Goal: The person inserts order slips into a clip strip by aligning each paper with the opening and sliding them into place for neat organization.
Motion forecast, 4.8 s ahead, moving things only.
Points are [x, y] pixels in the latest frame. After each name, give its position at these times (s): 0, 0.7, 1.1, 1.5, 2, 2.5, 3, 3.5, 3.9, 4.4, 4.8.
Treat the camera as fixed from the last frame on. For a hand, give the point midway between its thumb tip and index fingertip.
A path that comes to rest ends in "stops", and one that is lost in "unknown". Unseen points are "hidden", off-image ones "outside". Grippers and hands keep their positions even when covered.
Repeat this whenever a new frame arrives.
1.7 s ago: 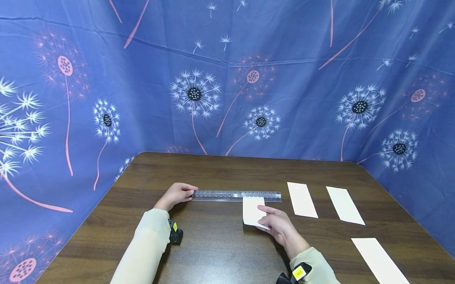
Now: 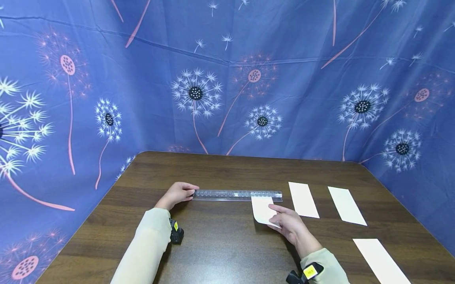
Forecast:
white paper order slip: [263, 211] [266, 209] [267, 209] [270, 209] [272, 210] [273, 210] [275, 212] stops
right hand: [274, 217] [278, 215] [279, 216] [282, 216] [285, 216] [286, 216] [296, 214] [306, 213] [310, 209] [318, 207] [319, 205]

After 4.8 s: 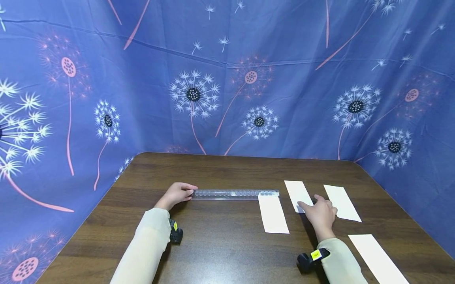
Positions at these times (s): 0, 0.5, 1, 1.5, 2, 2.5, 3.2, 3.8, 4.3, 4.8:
white paper order slip: [299, 198] [298, 197] [296, 195] [300, 196] [304, 194] [299, 193] [289, 193] [277, 194] [270, 195] [262, 197]
right hand: [315, 203] [311, 206] [308, 207] [310, 208] [310, 205] [303, 202] [293, 202] [285, 203] [277, 202] [271, 204]

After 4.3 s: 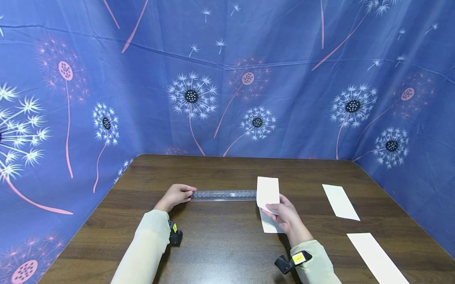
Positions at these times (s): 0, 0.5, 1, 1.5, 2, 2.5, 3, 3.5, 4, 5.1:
white paper order slip: [268, 195] [261, 197] [252, 198] [243, 199] [236, 200] [232, 200] [226, 202] [219, 205] [212, 208] [202, 214]
right hand: [276, 202] [270, 204] [260, 204] [252, 205] [246, 206] [241, 206] [235, 208] [228, 211] [221, 214] [210, 220]

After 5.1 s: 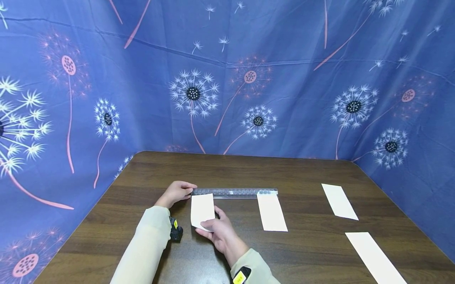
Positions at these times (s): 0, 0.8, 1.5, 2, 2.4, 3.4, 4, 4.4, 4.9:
white paper order slip: [203, 211] [202, 209] [200, 207] [201, 207] [203, 207] [207, 206] [208, 206] [211, 206] [215, 206]
right hand: [211, 218] [209, 215] [207, 212] [208, 213] [211, 213] [217, 212] [214, 214] [218, 214] [222, 213]

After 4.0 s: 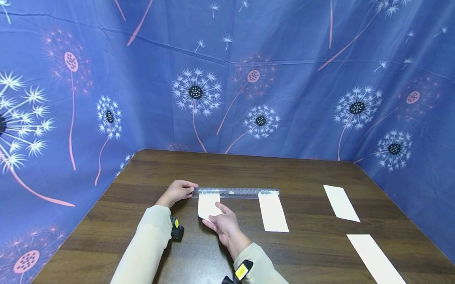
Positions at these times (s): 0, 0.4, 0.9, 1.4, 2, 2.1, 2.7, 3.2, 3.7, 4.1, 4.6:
white paper order slip: [209, 206] [212, 206] [217, 205] [219, 206] [222, 206] [223, 206] [227, 206] [230, 205] [235, 206] [238, 206] [240, 206]
right hand: [216, 213] [219, 214] [223, 213] [226, 213] [230, 213] [231, 213] [235, 213] [238, 214] [243, 214] [246, 214] [250, 214]

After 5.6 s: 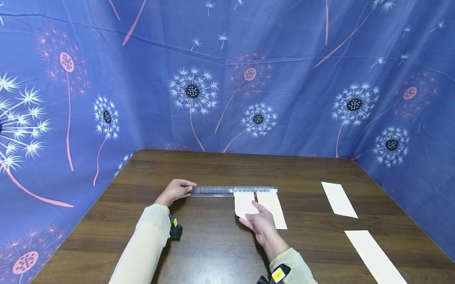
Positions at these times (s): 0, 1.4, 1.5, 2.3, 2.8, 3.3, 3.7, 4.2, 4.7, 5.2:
right hand: [254, 212] [261, 208] [264, 208] [280, 215] [294, 217] [310, 218] [318, 219] [329, 221] [342, 223] [353, 226]

